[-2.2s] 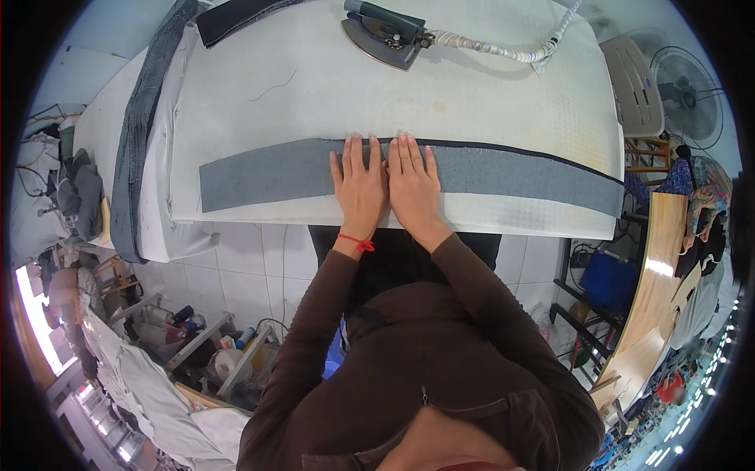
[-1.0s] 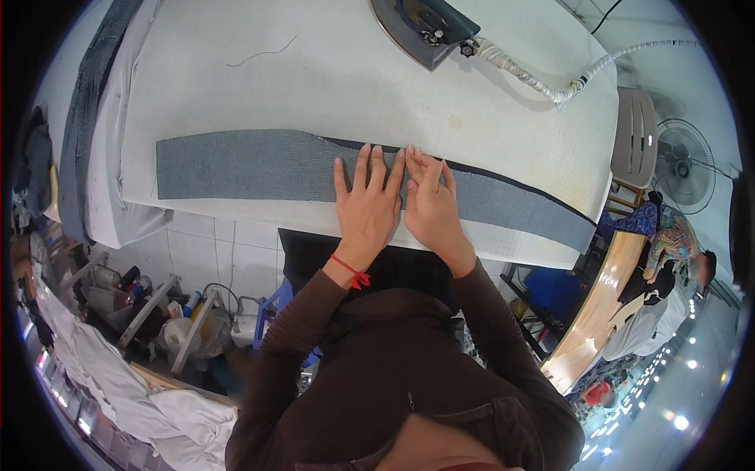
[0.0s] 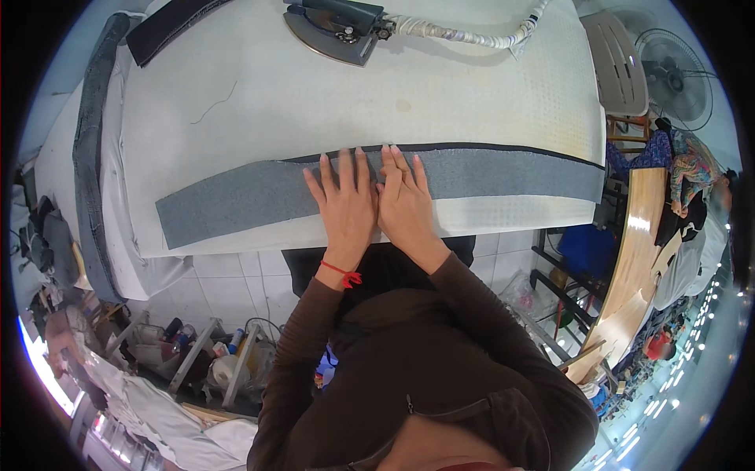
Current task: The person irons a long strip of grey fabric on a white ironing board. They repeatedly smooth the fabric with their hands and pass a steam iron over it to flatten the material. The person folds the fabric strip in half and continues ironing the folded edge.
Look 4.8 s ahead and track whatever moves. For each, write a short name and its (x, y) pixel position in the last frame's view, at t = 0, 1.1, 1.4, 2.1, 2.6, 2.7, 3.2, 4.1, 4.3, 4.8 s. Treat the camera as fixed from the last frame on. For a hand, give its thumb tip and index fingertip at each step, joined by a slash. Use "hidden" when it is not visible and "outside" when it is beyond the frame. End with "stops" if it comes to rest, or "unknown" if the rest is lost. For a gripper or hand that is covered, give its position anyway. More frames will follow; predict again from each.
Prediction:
steam iron: (337, 27) (329, 30) (337, 27) (466, 163) (436, 156) (435, 156) (429, 157) (416, 157) (412, 158) (398, 159)
left hand: (370, 182)/(359, 150) (379, 185)/(376, 146) (380, 184)/(380, 145) (373, 180)/(378, 144) (364, 179)/(373, 148) (361, 179)/(372, 148) (359, 177)/(368, 146) (333, 179)/(330, 153) (333, 186)/(330, 155) (336, 182)/(327, 150)
right hand: (379, 185)/(389, 153) (312, 14)/outside (302, 8)/(342, 12) (462, 156)/(488, 158) (426, 158)/(453, 153) (425, 158)/(453, 153) (420, 162)/(449, 157) (408, 164)/(441, 160) (405, 165)/(437, 161) (391, 165)/(424, 158)

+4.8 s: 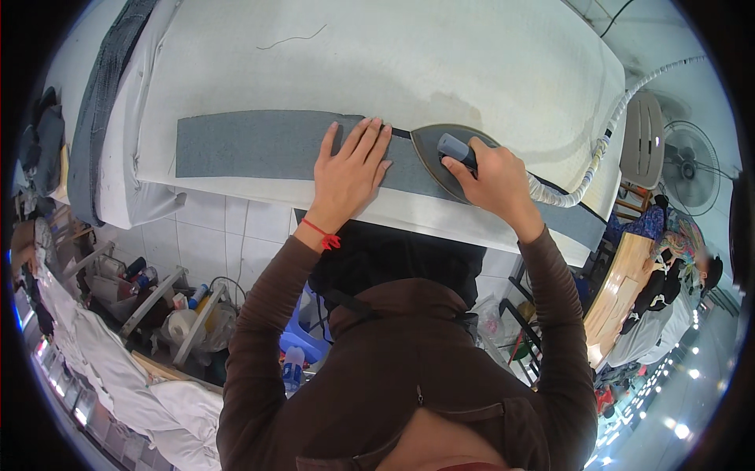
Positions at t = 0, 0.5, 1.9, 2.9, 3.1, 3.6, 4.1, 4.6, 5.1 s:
steam iron: (455, 158) (440, 152) (483, 44) (483, 44) (483, 44) (483, 44) (462, 73) (439, 133) (420, 135)
long grey fabric strip: (401, 165) (401, 165) (376, 156) (404, 161) (408, 162) (400, 166) (400, 166) (400, 166) (365, 160)
left hand: (384, 159)/(388, 126) (372, 154)/(373, 123) (338, 121)/(339, 115) (358, 156)/(354, 123) (359, 160)/(359, 125) (358, 165)/(367, 129) (363, 168)/(369, 131) (355, 161)/(357, 127) (317, 130)/(325, 120)
right hand: (447, 161)/(477, 165) (432, 159)/(463, 160) (374, 129)/(370, 123) (372, 175)/(371, 129) (369, 180)/(372, 136) (490, 47)/(511, 36) (456, 52)/(478, 73) (424, 141)/(458, 139) (403, 151)/(447, 149)

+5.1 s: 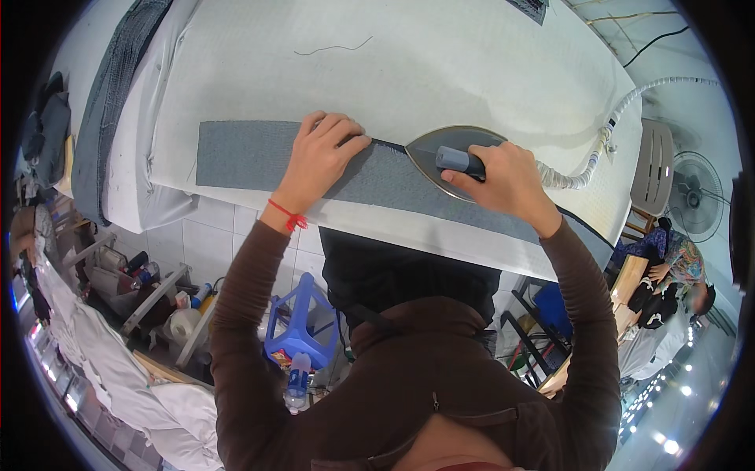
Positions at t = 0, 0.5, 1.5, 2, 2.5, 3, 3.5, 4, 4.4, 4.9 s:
steam iron: (458, 161) (452, 161) (437, 157) (435, 155) (429, 155) (413, 150) (419, 149) (520, 64) stops
long grey fabric strip: (399, 180) (390, 180) (375, 178) (372, 178) (369, 179) (361, 180) (365, 179) (425, 183) (439, 188) (479, 199)
left hand: (354, 147)/(365, 138) (336, 152)/(349, 142) (322, 148)/(333, 137) (312, 149)/(323, 139) (306, 153)/(318, 142) (305, 150)/(318, 136) (303, 150)/(318, 133) (279, 131)/(286, 116) (188, 146)/(172, 149) (179, 134)/(175, 137)
right hand: (443, 178)/(483, 178) (438, 181)/(480, 180) (420, 181)/(457, 170) (418, 182)/(453, 168) (411, 182)/(447, 166) (394, 178)/(437, 167) (402, 166)/(444, 159) (587, 122)/(594, 123) (586, 254)/(580, 259) (601, 260)/(605, 262)

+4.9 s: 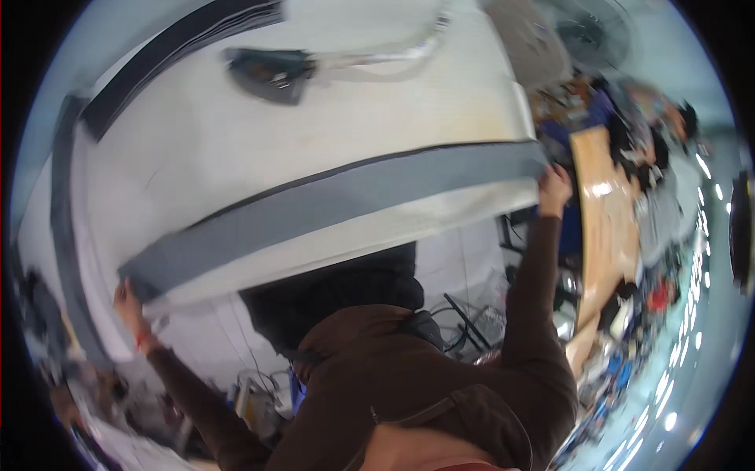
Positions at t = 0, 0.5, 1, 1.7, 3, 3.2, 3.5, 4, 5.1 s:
steam iron: (271, 73) (271, 73) (271, 73) (271, 73) (227, 209) (230, 218) (224, 217) (219, 216) (206, 218)
long grey fabric strip: (342, 197) (307, 220) (283, 228) (244, 245) (236, 246) (232, 251) (227, 253) (222, 253) (219, 254)
left hand: (115, 282)/(116, 285) (145, 277)/(146, 277) (132, 265)/(130, 266) (183, 236)/(178, 228) (184, 251)/(184, 236) (186, 251)/(184, 236) (185, 252)/(181, 236) (169, 245)/(169, 234) (169, 254)/(167, 239)
right hand: (535, 162)/(542, 161) (570, 145)/(572, 140) (388, 161)/(389, 143) (270, 108)/(267, 83) (213, 213)/(232, 188) (223, 230)/(239, 207) (217, 231)/(231, 208) (211, 234)/(225, 210) (200, 240)/(214, 215)

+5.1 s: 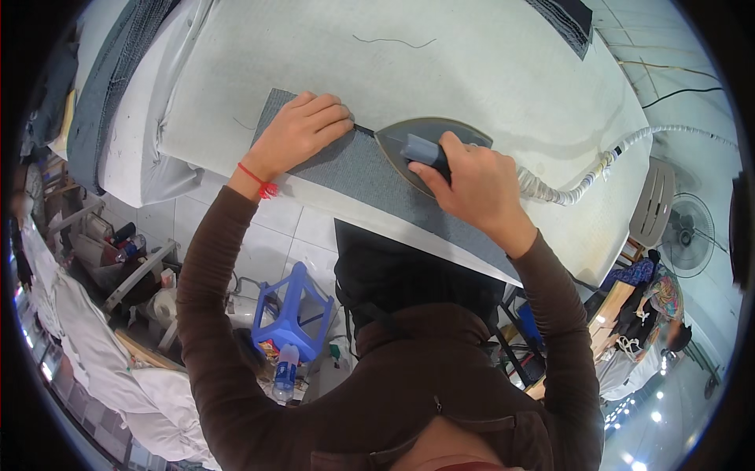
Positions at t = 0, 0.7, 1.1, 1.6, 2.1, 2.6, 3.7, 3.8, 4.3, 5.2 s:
steam iron: (431, 151) (560, 111) stops
long grey fabric strip: (408, 191) (435, 200) (428, 195) (422, 192) (418, 191) (442, 196) (441, 206) (442, 208) (449, 210) (453, 209)
left hand: (333, 135)/(349, 121) (265, 114)/(251, 103) (276, 91)/(271, 87) (276, 99)/(279, 94) (263, 110)/(277, 105) (313, 117)/(282, 107) (329, 119)/(278, 104) (331, 121)/(278, 103) (328, 120)/(283, 105) (326, 116)/(283, 103)
right hand: (418, 169)/(454, 163) (566, 192)/(572, 188) (445, 181)/(452, 171) (369, 130)/(371, 125) (380, 136)/(372, 132) (377, 151)/(370, 133) (371, 181)/(369, 142) (373, 181)/(369, 142) (379, 183)/(371, 141) (381, 182)/(372, 151)

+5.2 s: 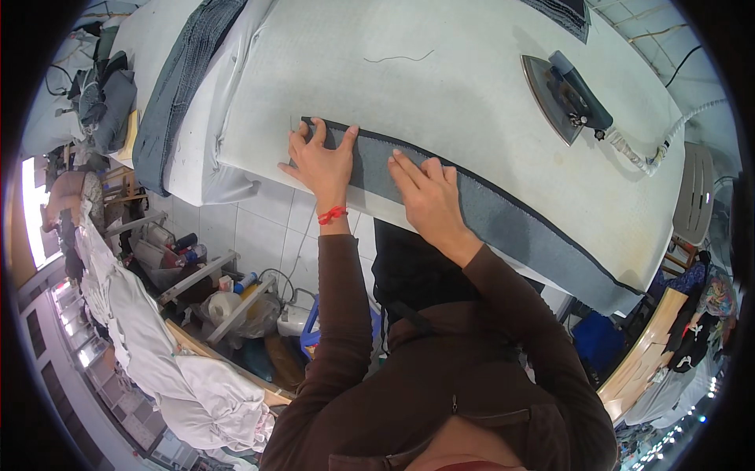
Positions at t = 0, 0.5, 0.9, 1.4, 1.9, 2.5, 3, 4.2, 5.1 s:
steam iron: (565, 97) (565, 97) (565, 97) (565, 97) (566, 98) (515, 134) (462, 157) (452, 155) (442, 150)
left hand: (356, 131)/(320, 122) (353, 130)/(319, 119) (379, 142)/(312, 120) (386, 146)/(315, 119) (392, 142)/(322, 117) (391, 140)/(322, 115) (379, 138)/(323, 116) (364, 135)/(331, 120) (378, 136)/(325, 120)
right hand: (406, 184)/(393, 156) (403, 180)/(395, 153) (406, 183)/(395, 153) (465, 141)/(470, 107) (553, 64)/(567, 80) (507, 113)/(518, 113) (449, 156)/(474, 148) (438, 158)/(464, 149) (427, 155)/(454, 144)

